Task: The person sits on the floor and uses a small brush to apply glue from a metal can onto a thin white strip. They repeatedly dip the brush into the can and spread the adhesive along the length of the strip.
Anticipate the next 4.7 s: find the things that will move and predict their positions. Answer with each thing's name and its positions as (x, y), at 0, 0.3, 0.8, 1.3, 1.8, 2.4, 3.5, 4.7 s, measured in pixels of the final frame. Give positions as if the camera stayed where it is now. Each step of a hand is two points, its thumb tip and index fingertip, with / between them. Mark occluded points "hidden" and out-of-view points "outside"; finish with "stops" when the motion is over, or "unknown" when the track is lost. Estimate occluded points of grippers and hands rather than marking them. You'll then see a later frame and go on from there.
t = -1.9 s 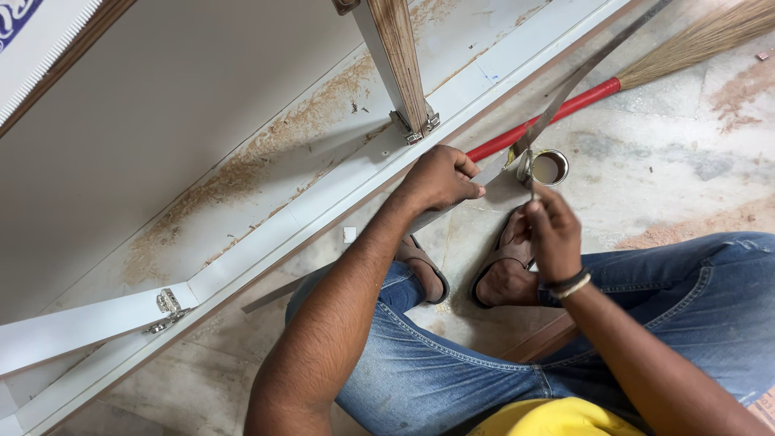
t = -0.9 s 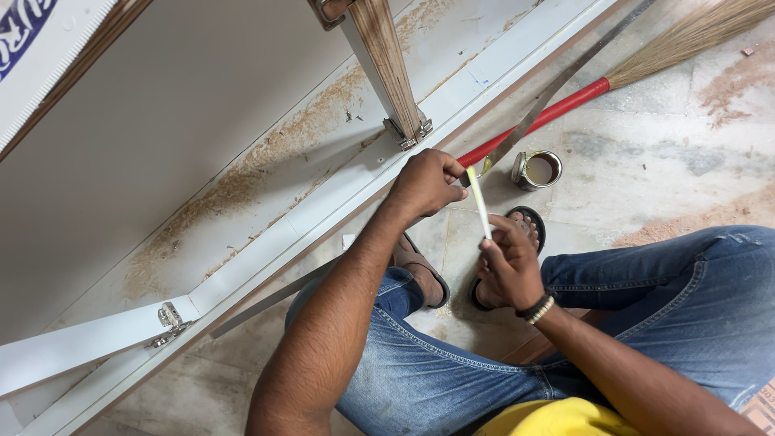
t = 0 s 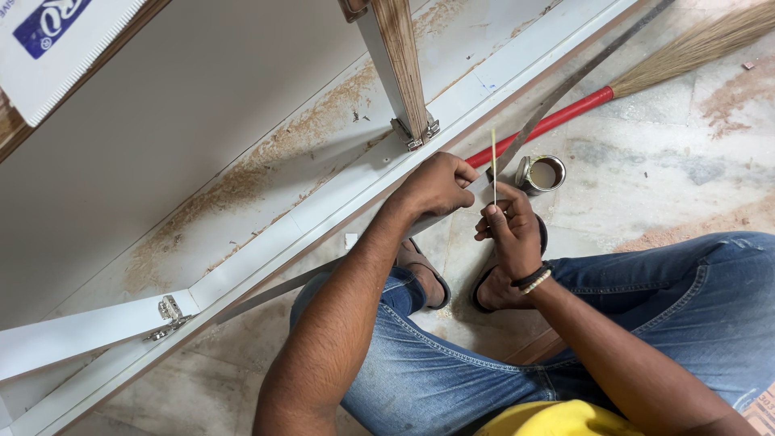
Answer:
long thin edge banding strip: (482, 182) (484, 165) (483, 180) (483, 180) (490, 178) (481, 181) (477, 188) (481, 181)
small flat glue applicator stick: (494, 171) (482, 196) (497, 169) (496, 166) (522, 165) (494, 164) (484, 169) (489, 170)
left hand: (471, 203)/(472, 177) (470, 189)/(463, 177) (476, 201)/(470, 182) (471, 205)/(482, 176) (480, 199)/(471, 182) (475, 206)/(473, 174) (475, 210)/(469, 184) (488, 197)/(468, 192)
right hand: (490, 207)/(493, 185) (487, 234)/(488, 209) (509, 201)/(496, 192) (487, 204)/(492, 183) (529, 201)/(520, 186) (493, 202)/(492, 183) (492, 207)/(486, 192) (502, 206)/(490, 192)

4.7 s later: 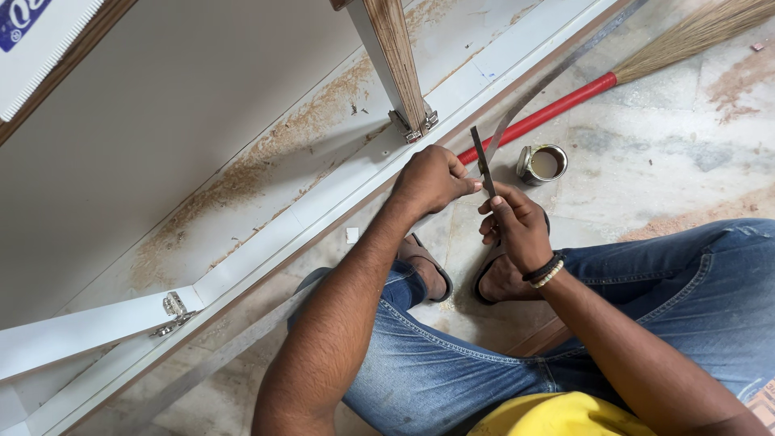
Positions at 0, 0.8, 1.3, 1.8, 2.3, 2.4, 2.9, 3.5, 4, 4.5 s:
long thin edge banding strip: (475, 176) (470, 175) (464, 183) (462, 175) (473, 184) (470, 186) (460, 181) stops
small flat glue applicator stick: (483, 163) (490, 165) (474, 171) (471, 185) (488, 175) (480, 177) (470, 177) (488, 164) (475, 170) (477, 182)
left hand: (481, 191)/(462, 186) (470, 196)/(451, 188) (467, 206)/(455, 183) (465, 193)/(458, 173) (469, 206)/(461, 189) (470, 205)/(461, 188) (458, 200)/(456, 174) (469, 198)/(451, 192) (468, 198)/(449, 191) (459, 204)/(459, 187)
right hand: (496, 200)/(484, 186) (506, 196)/(492, 187) (487, 205)/(476, 193) (474, 226)/(472, 204) (504, 208)/(490, 198) (494, 213)/(482, 201) (467, 218)/(471, 193) (502, 192)/(490, 184) (492, 201)/(478, 193) (477, 221)/(477, 198)

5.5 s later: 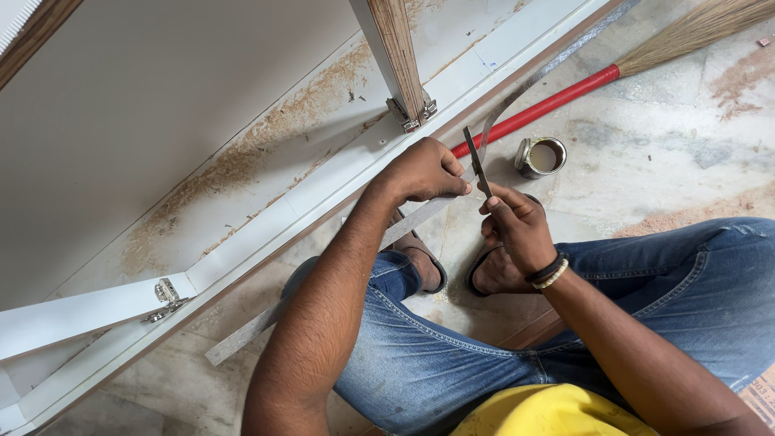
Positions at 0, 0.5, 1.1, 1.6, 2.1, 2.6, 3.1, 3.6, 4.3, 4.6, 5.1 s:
long thin edge banding strip: (469, 173) (474, 164) (465, 179) (464, 181) (455, 185) (452, 177) (455, 173) (456, 168) (462, 155) (468, 149) (476, 140)
small flat glue applicator stick: (477, 163) (473, 199) (478, 166) (472, 163) (474, 192) (468, 168) (467, 161) (480, 171) (461, 170) (468, 165) (482, 166)
left hand: (465, 195)/(454, 187) (461, 192)/(452, 183) (460, 201)/(456, 183) (456, 206)/(458, 189) (448, 208)/(450, 181) (449, 199)/(438, 188) (448, 195)/(455, 180) (444, 195)/(441, 185) (453, 192)/(442, 177) (451, 197)/(455, 174) (450, 185)/(441, 166)
right hand: (492, 200)/(481, 188) (477, 237)/(476, 213) (493, 200)/(480, 191) (480, 205)/(477, 184) (483, 229)/(479, 206) (482, 198)/(469, 191) (470, 200)/(471, 179) (492, 220)/(488, 202) (475, 205)/(464, 195) (468, 205)/(469, 185) (494, 213)/(489, 193)

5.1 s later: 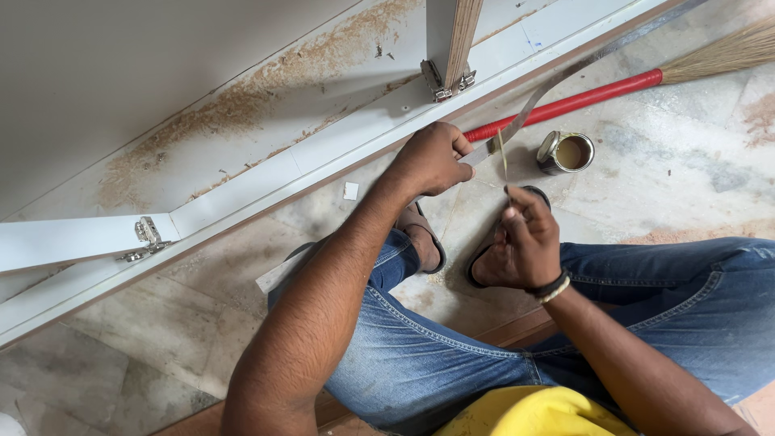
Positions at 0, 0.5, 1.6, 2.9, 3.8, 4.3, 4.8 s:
long thin edge banding strip: (506, 134) (500, 133) (504, 123) (495, 119) (498, 119) (496, 119) (505, 119)
small flat glue applicator stick: (504, 162) (489, 155) (496, 155) (472, 168) (483, 155) (477, 157) (489, 168)
left hand: (471, 177)/(464, 156) (479, 181)/(466, 160) (464, 175)/(460, 136) (458, 171)/(456, 174) (463, 170)/(461, 174) (463, 183)/(467, 172) (448, 185)/(452, 169)
right hand: (507, 212)/(506, 191) (496, 194)/(486, 181) (505, 191)/(495, 180) (463, 207)/(469, 186) (495, 192)/(481, 182) (473, 199)/(477, 177) (494, 209)/(489, 193)

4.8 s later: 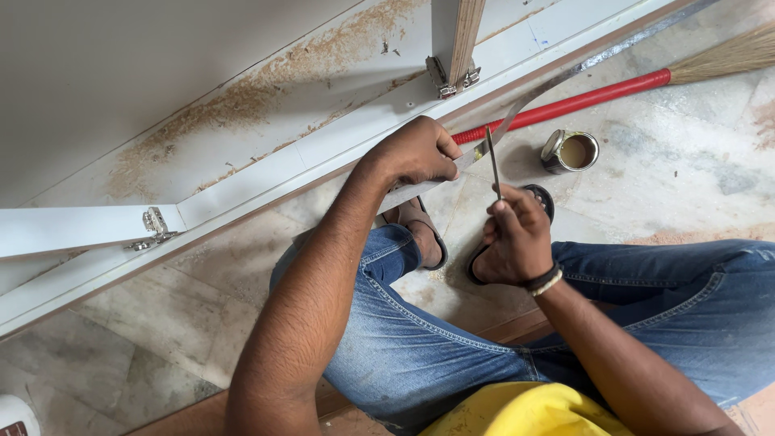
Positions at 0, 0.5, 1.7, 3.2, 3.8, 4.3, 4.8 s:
long thin edge banding strip: (511, 115) (514, 114) (526, 112) (524, 103) stops
small flat glue applicator stick: (494, 165) (481, 158) (504, 157) (487, 158) (502, 183) (490, 165) (569, 129)
left hand: (453, 180)/(457, 164) (466, 191)/(467, 166) (462, 170)/(467, 140) (469, 176)/(471, 145) (465, 185)/(454, 180) (475, 181)/(465, 175) (469, 180)/(457, 179)
right hand: (498, 206)/(494, 190) (488, 196)/(483, 180) (502, 200)/(503, 183) (489, 203)/(490, 179) (509, 224)/(508, 203) (504, 198)/(494, 184) (586, 159)/(585, 138)

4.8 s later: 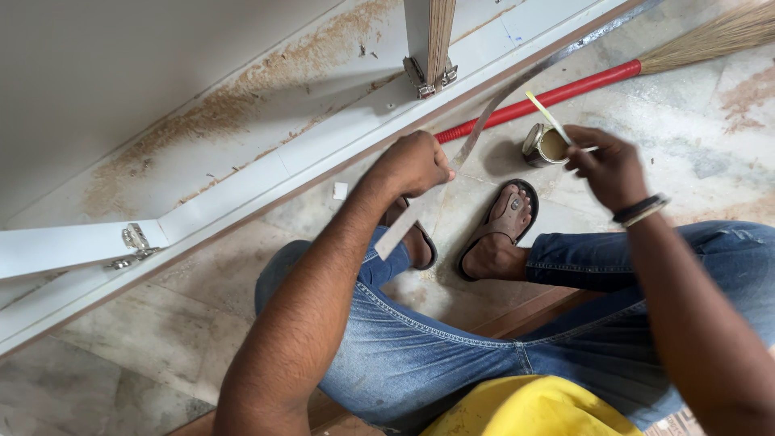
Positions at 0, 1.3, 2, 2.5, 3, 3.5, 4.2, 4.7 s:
long thin edge banding strip: (503, 94) (504, 83) (512, 84) (509, 85) (509, 83) (515, 86) (516, 84) (525, 84)
small flat glue applicator stick: (551, 120) (564, 146) (590, 134) (575, 153) (572, 153) (583, 147) (587, 160) (583, 159)
left hand: (454, 178)/(442, 178) (456, 165)/(441, 165) (453, 159)/(446, 167) (447, 163)/(442, 166) (443, 164)/(437, 172) (443, 166)/(436, 172) (454, 165)/(442, 172) (469, 167)/(462, 146)
right hand: (570, 149)/(567, 127) (580, 163)/(581, 153) (589, 156)/(578, 162) (576, 166)/(567, 172) (579, 167)/(567, 170) (592, 158)/(560, 170) (590, 156)/(565, 164) (588, 151)/(566, 151)

